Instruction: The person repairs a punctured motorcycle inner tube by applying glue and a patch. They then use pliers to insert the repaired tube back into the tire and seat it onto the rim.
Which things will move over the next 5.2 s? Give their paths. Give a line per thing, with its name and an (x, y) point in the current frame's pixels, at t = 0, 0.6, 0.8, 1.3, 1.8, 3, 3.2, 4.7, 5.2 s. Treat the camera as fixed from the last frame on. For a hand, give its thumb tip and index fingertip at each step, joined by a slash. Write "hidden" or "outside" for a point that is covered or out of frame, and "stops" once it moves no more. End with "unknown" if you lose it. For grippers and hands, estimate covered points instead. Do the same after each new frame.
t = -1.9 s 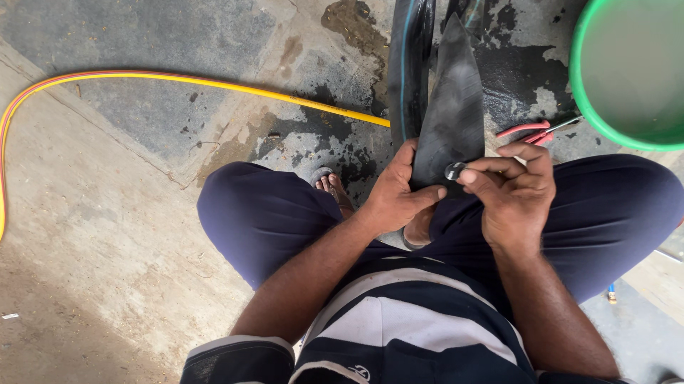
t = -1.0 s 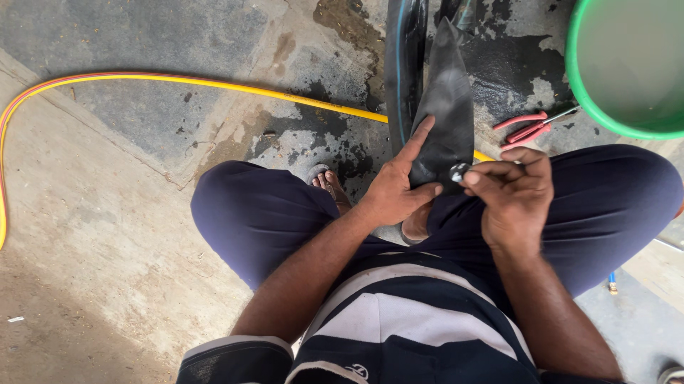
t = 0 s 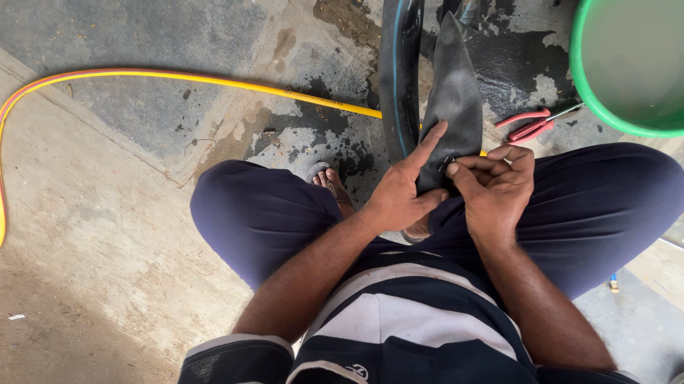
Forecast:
black rubber inner tube: (451, 112) (434, 104) (430, 102) (428, 112) (426, 110) (425, 111) (425, 108) (425, 107) (433, 100)
small round tube patch: (447, 165) (427, 151) hidden hidden hidden hidden hidden (417, 160) (425, 153)
left hand: (447, 199)/(441, 121) (429, 154)/(422, 135) (424, 145)/(424, 139) (422, 156)/(423, 152) (420, 157)/(420, 156) (411, 161)/(416, 155) (414, 166)/(419, 155) (409, 158)/(415, 153) (414, 144)/(423, 136)
right hand: (457, 164)/(493, 152) (462, 136)/(488, 107) (451, 138)/(476, 110) (450, 142)/(475, 119) (450, 143)/(476, 122) (443, 148)/(473, 124) (442, 148)/(473, 122) (429, 171)/(437, 155) (425, 179)/(432, 169)

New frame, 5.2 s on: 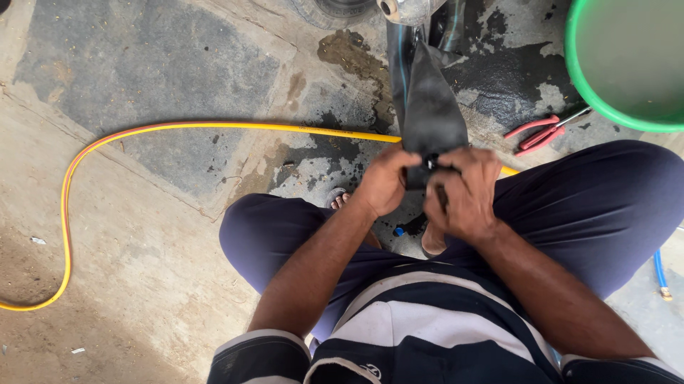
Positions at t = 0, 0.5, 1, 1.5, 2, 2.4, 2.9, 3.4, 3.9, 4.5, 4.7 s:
black rubber inner tube: (431, 115) (416, 117) (393, 113) (397, 121) (381, 119) (390, 113) (389, 115) (364, 123) (372, 88) (390, 111) (404, 88)
red-handled pliers: (540, 131) (540, 131) (540, 131) (540, 131) (540, 131) (563, 132) (645, 129) (660, 126) (534, 112) (384, 91) (437, 68)
left hand: (419, 157)/(428, 148) (414, 145)/(420, 145) (393, 160)/(390, 143) (385, 171)/(379, 152) (367, 165)/(363, 149) (375, 172)/(371, 145) (378, 160)/(371, 133) (353, 148)/(339, 127) (364, 135)/(365, 77) (371, 125)/(358, 99) (379, 94)/(366, 59)
right hand: (432, 188)/(435, 178) (659, 173)/(665, 165) (529, 231)/(526, 227) (515, 171)/(509, 171) (522, 137)/(533, 142) (513, 156)/(515, 151) (575, 152)/(580, 143) (608, 130)/(611, 120) (499, 127)/(522, 83) (423, 113)/(435, 76) (442, 76)/(472, 28)

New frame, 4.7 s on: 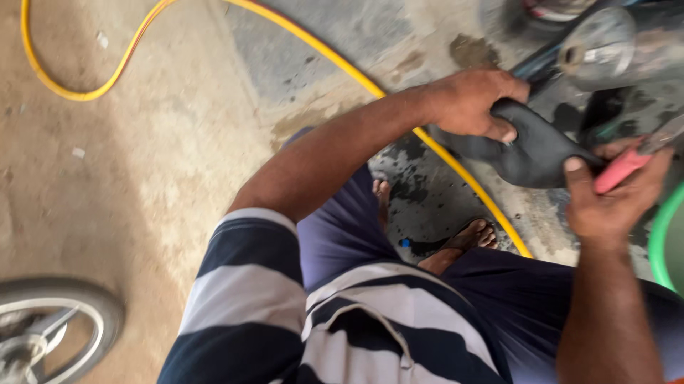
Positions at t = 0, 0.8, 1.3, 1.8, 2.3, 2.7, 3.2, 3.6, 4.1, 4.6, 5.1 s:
black rubber inner tube: (529, 147) (580, 90) (588, 81) (578, 71) (582, 69) (584, 74) (581, 65) (587, 74) (588, 77) (586, 69) (576, 63)
red-handled pliers: (638, 156) outside outside (661, 89) (658, 80) (670, 90) (637, 89) (652, 124) (654, 130) (637, 121) (639, 77)
left hand: (510, 137)/(521, 102) (628, 15)/outside (585, 95)/(579, 48) (571, 98)/outside (571, 97)/outside (570, 98)/outside (568, 98)/outside (616, 82)/outside (603, 43)/outside (578, 92)/outside (559, 99)/outside
right hand: (566, 162)/(625, 144) (615, 100)/(650, 105) (592, 139)/(621, 131) (601, 127)/(601, 101) (601, 113)/(601, 94) (597, 122)/(600, 106) (592, 125)/(585, 115) (584, 156)/(588, 134) (544, 160)/(576, 145) (580, 141)/(565, 129) (595, 102)/(579, 100)

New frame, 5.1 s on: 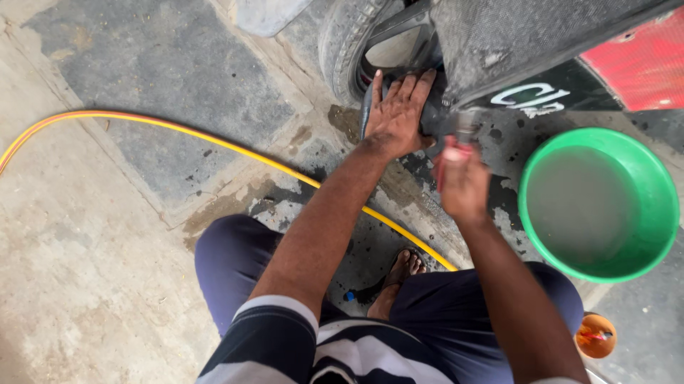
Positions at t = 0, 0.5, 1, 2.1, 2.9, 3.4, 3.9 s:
black rubber inner tube: (433, 119) (431, 116) (436, 125) (431, 125) (435, 131) (432, 139) (424, 209)
red-handled pliers: (457, 149) (452, 145) (473, 141) (460, 142) (462, 155) hidden hidden
left hand: (433, 146)/(426, 68) (429, 145)/(427, 70) (429, 145)/(428, 70) (430, 147)/(425, 73) (434, 154)/(422, 89) (428, 119)/(409, 132) (441, 256)/(440, 242)
right hand: (454, 147)/(445, 145) (447, 148)/(441, 144) (459, 138)/(453, 141) (448, 145)/(443, 146) (459, 154)/(454, 175) (371, 255)/(379, 249) (469, 198)/(453, 180)

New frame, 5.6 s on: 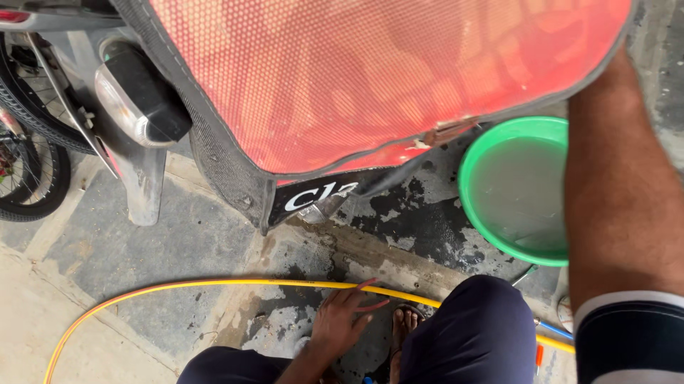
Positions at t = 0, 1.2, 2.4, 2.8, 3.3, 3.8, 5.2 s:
red-handled pliers: (363, 297) (312, 292) stops
motorcycle rear wheel with tire: (248, 136) (248, 136) (286, 144) (275, 154) (279, 155) (283, 143) (269, 160)
left hand: (366, 318)/(362, 294) (206, 206)/(224, 204) (239, 199)/(245, 182) (215, 206)/(243, 180) (262, 210)/(257, 190) (238, 188)/(231, 168) (232, 201)/(228, 171)
right hand: (529, 13)/outside (369, 239)/(358, 215) (318, 198)/(313, 177) (288, 193)/(278, 168) (283, 206)/(272, 185) (300, 197)/(294, 173) (272, 194)/(261, 161)

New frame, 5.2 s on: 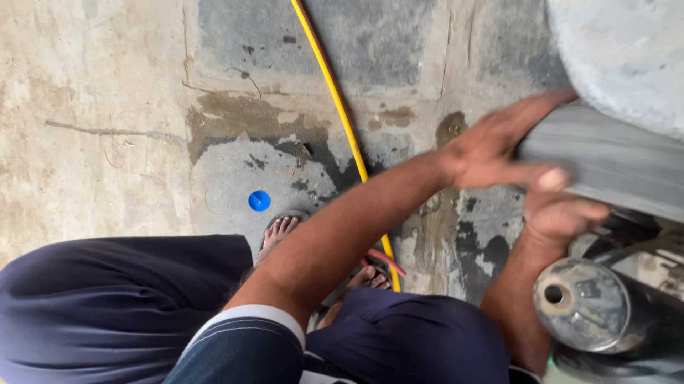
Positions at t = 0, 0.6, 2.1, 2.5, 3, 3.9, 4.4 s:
motorcycle rear wheel with tire: (609, 171) (606, 158) (581, 147) (595, 157) (583, 140) (644, 190) (595, 179)
left hand: (576, 182)/(591, 92) (571, 186)/(565, 89) (547, 184)/(549, 87) (598, 205)/(588, 91) (532, 171)/(522, 91) (622, 222)/(604, 97) (508, 162)/(499, 133)
right hand: (566, 216)/(600, 144) (528, 198)/(557, 132) (574, 177)/(573, 129) (536, 154)/(528, 125) (514, 174)/(544, 128) (567, 166)/(535, 143) (493, 196)/(545, 191)

